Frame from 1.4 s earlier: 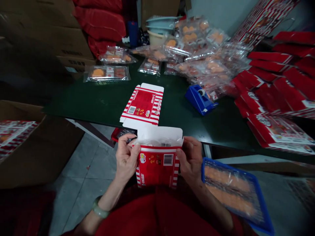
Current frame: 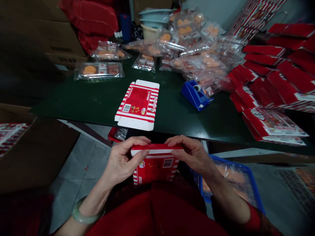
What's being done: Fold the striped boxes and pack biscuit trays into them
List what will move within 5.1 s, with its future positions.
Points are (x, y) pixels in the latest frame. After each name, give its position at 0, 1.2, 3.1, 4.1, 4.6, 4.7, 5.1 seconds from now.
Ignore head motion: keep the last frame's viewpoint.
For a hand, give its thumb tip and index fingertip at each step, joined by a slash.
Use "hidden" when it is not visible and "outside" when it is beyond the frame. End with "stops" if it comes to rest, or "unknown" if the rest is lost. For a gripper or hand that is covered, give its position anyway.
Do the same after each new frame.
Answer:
red and white striped box: (156, 165) (151, 165) (152, 160) (150, 160) (160, 141) (161, 141) (168, 143)
blue tape dispenser: (196, 95) (196, 95) (189, 98) (183, 102) stops
left hand: (146, 150)/(147, 147) (148, 155)/(149, 146) (149, 145)/(148, 142) (145, 144)/(145, 140) (156, 149)/(156, 149) (160, 151)/(162, 152) (170, 161)/(176, 160)
right hand: (170, 152)/(168, 148) (176, 155)/(168, 148) (208, 94)/(207, 95) (199, 106)/(199, 109) (178, 145)/(177, 155) (175, 147)/(176, 156) (176, 149)/(182, 160)

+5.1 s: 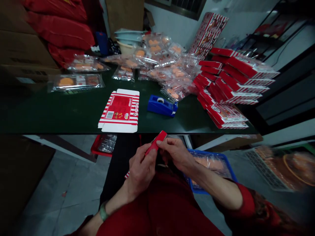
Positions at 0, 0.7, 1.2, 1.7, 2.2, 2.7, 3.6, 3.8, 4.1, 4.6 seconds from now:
red and white striped box: (155, 146) (174, 166) (244, 127) (228, 113) stops
red and white striped box: (121, 109) (121, 109) (121, 109) (121, 109) (121, 117) (121, 115) (125, 147) (135, 154) (141, 150) (145, 163)
left hand: (153, 153)/(157, 151) (173, 176)/(180, 181) (152, 125)/(151, 116) (111, 116)/(102, 110) (119, 129)/(116, 121) (119, 129)/(115, 121) (125, 159)/(124, 138) (133, 160)/(132, 140) (139, 148)/(133, 144) (133, 154)/(133, 151)
right hand: (155, 141)/(162, 150) (185, 155)/(175, 162) (256, 135)/(256, 139) (229, 107)/(233, 106) (113, 100)/(120, 100) (115, 98)/(122, 96) (139, 128)/(144, 103) (138, 153)/(149, 125) (149, 144)/(147, 139) (160, 143)/(162, 132)

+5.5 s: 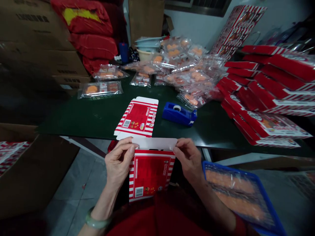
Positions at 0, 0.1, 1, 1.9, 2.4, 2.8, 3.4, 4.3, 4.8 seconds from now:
red and white striped box: (152, 169) (152, 168) (152, 172) (146, 171) (147, 173) (148, 172) (150, 174) (154, 155) (174, 168)
left hand: (134, 148)/(135, 146) (134, 147)/(130, 137) (146, 152)/(151, 155) (140, 154)/(143, 151) (140, 156)/(143, 155) (140, 157)/(143, 156) (143, 157)/(146, 156) (147, 161)/(150, 158) (167, 174)/(175, 173)
right hand: (176, 147)/(176, 146) (173, 147)/(171, 139) (170, 152)/(164, 153) (163, 160)/(155, 150) (191, 110)/(192, 111) (189, 121)/(192, 119) (194, 113)/(199, 111) (190, 151)/(193, 128) (183, 165)/(192, 158)

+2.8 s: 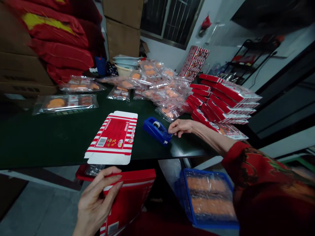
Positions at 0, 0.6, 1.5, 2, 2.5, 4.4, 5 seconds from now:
red and white striped box: (128, 200) (130, 202) (133, 180) (154, 189) (155, 189) outside outside
clear wrapped biscuit tray: (66, 103) (66, 103) (66, 103) (66, 103) (66, 103) (30, 143) hidden
left hand: (118, 184)/(121, 181) (122, 182)/(125, 181) (126, 188)/(129, 185) (148, 198)/(156, 196) (149, 201)/(157, 202) outside outside
right hand: (167, 135)/(170, 133) (171, 127)/(175, 126) (168, 168)/(170, 145) (163, 186)/(171, 175) (161, 179)/(162, 183) (30, 196)/(39, 157) unknown

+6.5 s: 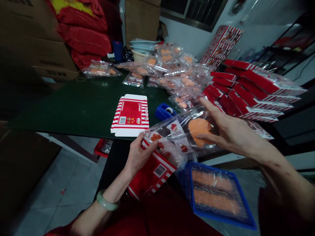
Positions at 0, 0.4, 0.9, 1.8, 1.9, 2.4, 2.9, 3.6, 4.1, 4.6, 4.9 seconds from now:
red and white striped box: (152, 170) (151, 175) (147, 177) (142, 172) (141, 171) (132, 180) (128, 180) (129, 180) (136, 174) stops
clear wrapped biscuit tray: (187, 136) (195, 151) (191, 157) (164, 135) (163, 126) (123, 154) (112, 155) hidden hidden hidden hidden
left hand: (157, 141)/(155, 133) (158, 146)/(156, 139) (153, 152)/(149, 140) (145, 151)/(142, 143) (141, 152)/(137, 142) (131, 160)/(126, 144) (121, 164)/(108, 152) (121, 168)/(118, 157) (123, 159)/(121, 154) (123, 155)/(120, 148) (117, 158)/(121, 155)
right hand: (199, 136)/(204, 102) (170, 135)/(163, 127) (172, 140)/(155, 144) (161, 119)/(156, 102) (184, 106)/(175, 95) (145, 162)/(140, 154) (129, 170)/(132, 163) (124, 175)/(114, 166) (156, 156)/(148, 153) (154, 153)/(153, 147) (158, 152)/(153, 153)

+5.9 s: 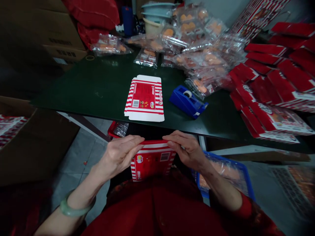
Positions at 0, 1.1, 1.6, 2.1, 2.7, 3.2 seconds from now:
red and white striped box: (153, 161) (152, 156) (150, 154) (154, 154) (165, 143) (171, 149)
left hand: (140, 146)/(148, 142) (146, 145)/(146, 141) (144, 143)/(144, 138) (149, 144)/(148, 139) (160, 149)/(163, 147) (169, 157)/(170, 155)
right hand: (169, 142)/(160, 141) (211, 105)/(208, 105) (198, 102)/(203, 101) (199, 107)/(205, 108) (183, 148)/(183, 160) (176, 144)/(172, 162)

